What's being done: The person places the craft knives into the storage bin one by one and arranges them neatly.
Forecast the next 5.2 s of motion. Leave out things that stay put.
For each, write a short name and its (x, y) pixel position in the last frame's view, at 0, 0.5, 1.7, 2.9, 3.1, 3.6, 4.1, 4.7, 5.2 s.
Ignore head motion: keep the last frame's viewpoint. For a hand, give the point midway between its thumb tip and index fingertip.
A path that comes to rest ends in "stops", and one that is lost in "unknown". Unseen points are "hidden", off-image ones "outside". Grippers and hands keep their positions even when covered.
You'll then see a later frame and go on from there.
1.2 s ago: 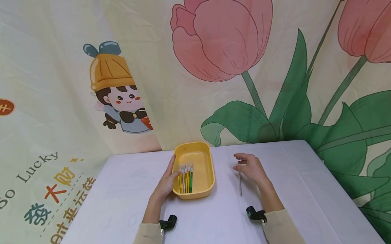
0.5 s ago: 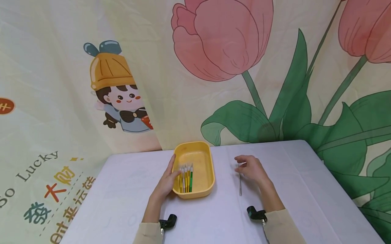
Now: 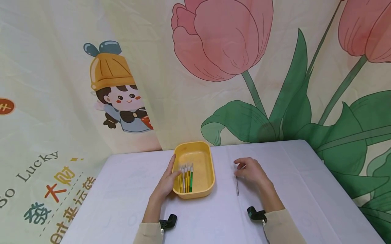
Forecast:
silver craft knife: (236, 181) (235, 180) (237, 179) (238, 170) (236, 169) (231, 166) (227, 162) (221, 161) (214, 162)
right hand: (224, 167) (221, 175) (223, 176) (224, 165) (224, 165) (217, 164) (213, 159) (208, 159) (202, 159)

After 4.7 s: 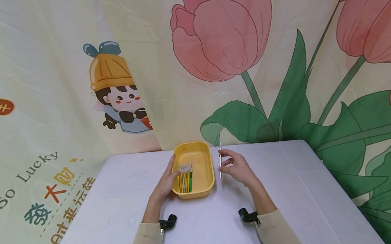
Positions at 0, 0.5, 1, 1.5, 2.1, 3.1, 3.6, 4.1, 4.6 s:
silver craft knife: (221, 161) (214, 162) (208, 163) (201, 166) (198, 169) (194, 172) (194, 175) (194, 177) (192, 178)
right hand: (208, 159) (202, 159) (196, 161) (189, 165) (185, 167) (181, 170) (181, 172) stops

